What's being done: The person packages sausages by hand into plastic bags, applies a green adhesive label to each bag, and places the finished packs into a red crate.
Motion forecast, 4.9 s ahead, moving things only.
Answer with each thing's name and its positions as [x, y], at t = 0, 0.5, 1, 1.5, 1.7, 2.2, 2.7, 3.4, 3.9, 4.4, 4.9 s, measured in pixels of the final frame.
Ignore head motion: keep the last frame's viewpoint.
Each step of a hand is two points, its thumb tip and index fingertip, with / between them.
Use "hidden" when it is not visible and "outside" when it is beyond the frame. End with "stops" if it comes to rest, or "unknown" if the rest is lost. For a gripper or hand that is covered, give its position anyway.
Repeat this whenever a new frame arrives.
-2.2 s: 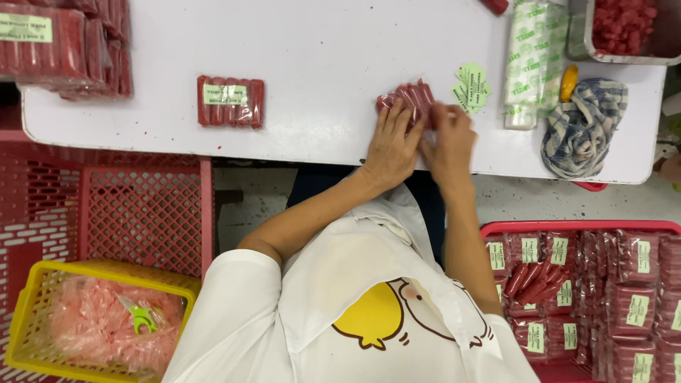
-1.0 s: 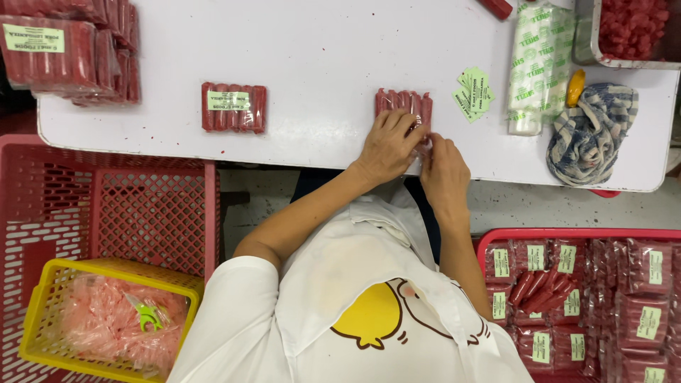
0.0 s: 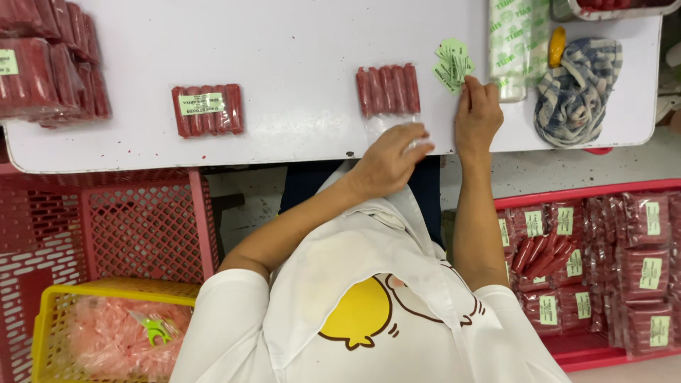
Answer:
clear pack of red sausages: [388, 94] [388, 94] [390, 93] [399, 121] [397, 122] [384, 119] [375, 113] [346, 108] [364, 95] [234, 103] [217, 102]
green paper label: hidden [464, 122] [398, 152] [404, 126] [402, 125] [390, 121] [375, 116] hidden hidden [229, 98] [212, 94]
left hand: [422, 152]/[430, 146] [459, 120]/[474, 91] [391, 142]/[390, 139] [381, 133]/[384, 116] [380, 148]/[389, 130] [436, 139]/[442, 129] [373, 83]/[358, 79] [350, 92]/[344, 78] [343, 103]/[338, 79] [199, 92]/[172, 66] [196, 92]/[166, 77]
right hand: [467, 86]/[467, 80] [463, 125]/[463, 122] [403, 154]/[405, 164] [408, 131]/[406, 135] [412, 138]/[411, 128] [413, 174]/[406, 168] [393, 91]/[424, 35] [350, 120]/[343, 103] [368, 109]/[375, 78] [255, 121]/[253, 85] [335, 131]/[329, 124]

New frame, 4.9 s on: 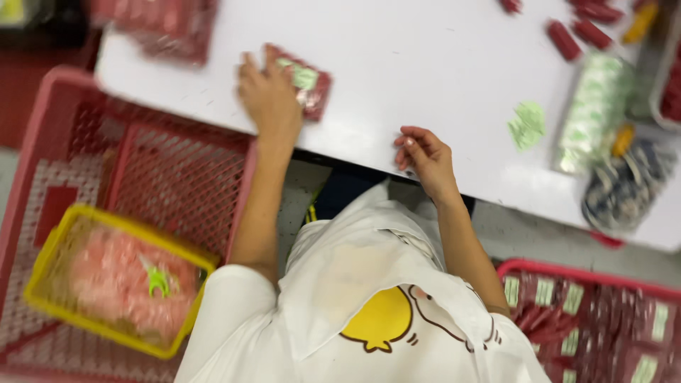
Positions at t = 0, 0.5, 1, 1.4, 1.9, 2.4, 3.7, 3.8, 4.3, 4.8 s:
clear plastic sausage bag: hidden hidden hidden hidden hidden [578, 246] [465, 106] [463, 101] stops
green paper label: [300, 74] [288, 69] stops
handful of red sausages: [543, 322] [543, 322] [543, 322] [543, 322] [543, 322] [543, 322] [553, 317] [557, 319] [555, 308] [565, 308]
left hand: [285, 68]/[265, 47] [531, 173]/[531, 171] [581, 139]/[601, 136] [603, 124]/[619, 133] [565, 149]/[593, 143] [590, 212]/[587, 205] [474, 132]/[475, 136] [470, 132]/[473, 134] stops
right hand: [407, 140]/[402, 132] [579, 197]/[580, 189] [600, 167]/[599, 158] [607, 161]/[608, 144] [608, 160]/[607, 155] [616, 260]/[614, 264] [548, 316]/[581, 326] [553, 317]/[572, 325] [558, 298]/[586, 315] [568, 294]/[589, 310]

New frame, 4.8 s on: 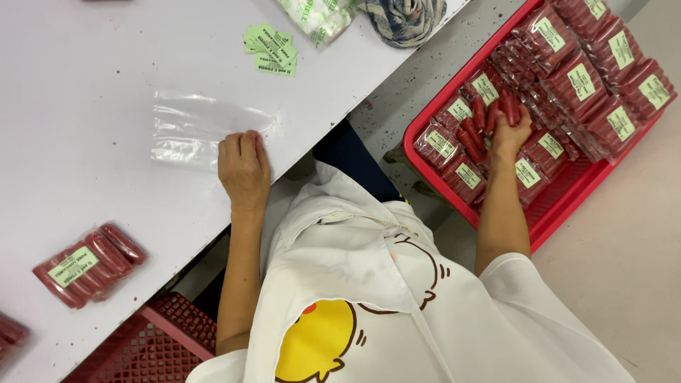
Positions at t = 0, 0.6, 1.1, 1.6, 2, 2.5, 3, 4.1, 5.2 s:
clear plastic sausage bag: [208, 130] [204, 130] [209, 139] [176, 142] [202, 124] [225, 140] [230, 144] [246, 142] [227, 148]
handful of red sausages: [504, 111] [498, 120] [332, 127] [255, 137] [233, 122] [233, 142] [231, 152] [240, 143] [218, 152]
red sausage: hidden hidden hidden [445, 174] [445, 174] [445, 174] [445, 174] hidden [474, 130]
left hand: [255, 137]/[254, 137] [259, 136]/[255, 137] [253, 131]/[253, 134] [242, 135]/[238, 130] [269, 126]/[268, 121] [275, 123]/[274, 121] [210, 152]/[201, 141] [212, 143]/[202, 144] [196, 156]/[190, 151]
right hand: [489, 108]/[514, 100] [494, 115]/[514, 110] [351, 136]/[345, 111] [252, 135]/[248, 115] [272, 123]/[266, 110] [285, 133]/[275, 127] [254, 159]/[242, 134] [462, 100]/[458, 93] [469, 147]/[488, 140]

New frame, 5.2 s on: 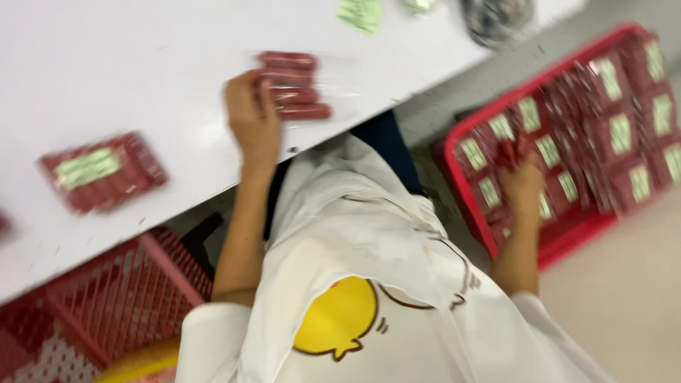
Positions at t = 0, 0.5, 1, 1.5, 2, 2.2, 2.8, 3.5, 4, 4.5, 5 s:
clear plastic sausage bag: [298, 85] [298, 84] [290, 79] [263, 74] [254, 82] [248, 85] [261, 80] [276, 48] stops
handful of red sausages: [291, 85] [293, 83] [289, 76] [260, 69] [251, 78] [244, 81] [256, 74] [271, 40] stops
red sausage: [509, 154] [320, 85] hidden hidden hidden hidden hidden hidden hidden hidden hidden
pile of green labels: [361, 14] [361, 14] [361, 14] [361, 14] [361, 14] [361, 14] [361, 14] [361, 14] [361, 14] outside outside
left hand: [264, 81]/[259, 74] [276, 88]/[259, 69] [268, 79]/[260, 57] [301, 99]/[287, 85] [285, 141]/[286, 128] [281, 132]/[269, 116] [292, 104]/[286, 91] [310, 51]/[288, 38] [336, 107]/[350, 85] [367, 27]/outside [372, 25]/outside
right hand: [502, 169]/[521, 168] [333, 82]/[330, 72] [310, 92]/[310, 88] [291, 93]/[278, 63] [266, 104]/[258, 73] [283, 112]/[267, 78] [306, 90]/[295, 66] [325, 96]/[325, 84] [384, 25]/[383, 18] [395, 28]/[392, 29] [389, 45]/[386, 24]

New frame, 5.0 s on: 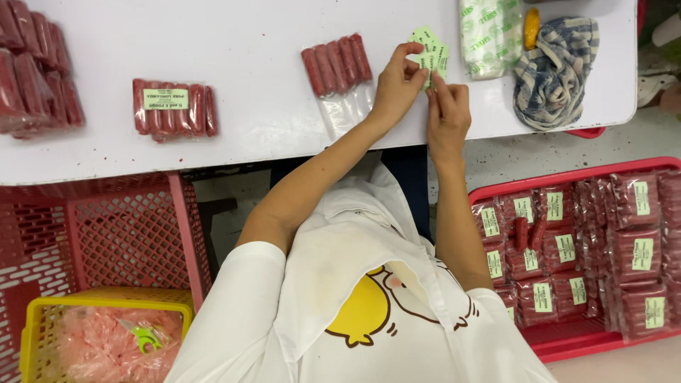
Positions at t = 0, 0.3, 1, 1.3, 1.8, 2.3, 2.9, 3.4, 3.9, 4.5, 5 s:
clear plastic sausage bag: [338, 70] [338, 70] [340, 107] [348, 109] [337, 109] [337, 129] [329, 118] [316, 105] [273, 116] [181, 101] [165, 120]
green paper label: [431, 81] [413, 105] [358, 109] [351, 110] [341, 117] [330, 126] hidden hidden [255, 117] [158, 97] [141, 120]
handful of red sausages: [336, 65] [336, 65] [338, 104] [348, 109] [335, 108] [338, 131] [330, 123] [317, 105] [274, 116] [181, 101] [165, 120]
left hand: [423, 72]/[424, 51] [408, 113]/[409, 90] [350, 139]/[358, 132] [334, 135]/[336, 120] [392, 115]/[392, 106] [338, 94]/[330, 80] [322, 118]/[315, 112] [303, 119]/[298, 97] [235, 126]/[209, 103] [113, 106]/[120, 91] [129, 141]/[100, 122]
right hand: [433, 91]/[434, 73] [415, 113]/[414, 111] [360, 120]/[359, 131] [351, 118]/[350, 116] [365, 174]/[359, 157] [351, 103]/[370, 56] [324, 143]/[326, 127] [308, 114]/[305, 94] [272, 136]/[267, 87] [189, 106]/[201, 104] [169, 133]/[174, 129]

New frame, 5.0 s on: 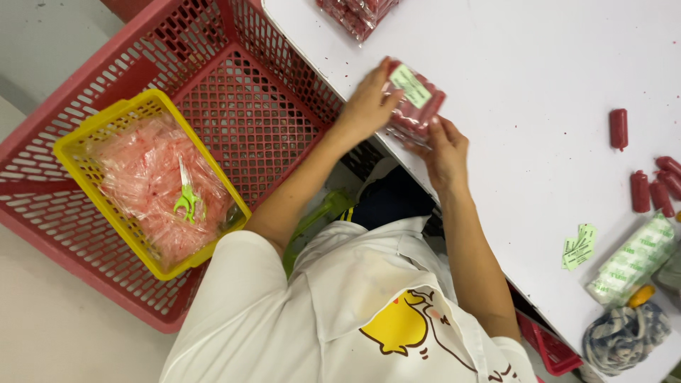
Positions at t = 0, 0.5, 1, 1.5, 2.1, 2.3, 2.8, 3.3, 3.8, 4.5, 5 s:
clear plastic sausage bag: [412, 98] [311, 29] [300, 21] stops
green paper label: [410, 85] [310, 13] [299, 5] [309, 6] stops
handful of red sausages: [412, 98] [311, 29] [300, 21] stops
pile of green labels: [579, 247] [579, 247] [579, 247] [579, 247] [579, 247] [579, 247] [579, 247] [579, 247] [579, 247] [584, 237] [590, 234]
left hand: [404, 95]/[398, 62] [289, 15]/outside [284, 8]/[240, 3] [459, 147]/[463, 118] [511, 253]/[529, 249] [517, 256]/[528, 249] [546, 255]/[551, 253] [542, 253]/[549, 254] [535, 253]/[540, 249] [534, 249]/[540, 247] [554, 230]/[552, 228]
right hand: [431, 120]/[424, 115] [344, 63]/[348, 51] [453, 152]/[450, 143] [527, 236]/[527, 229] [562, 369]/[566, 363] outside outside [514, 368]/outside outside [572, 252]/[590, 247] [582, 251]/[591, 247]

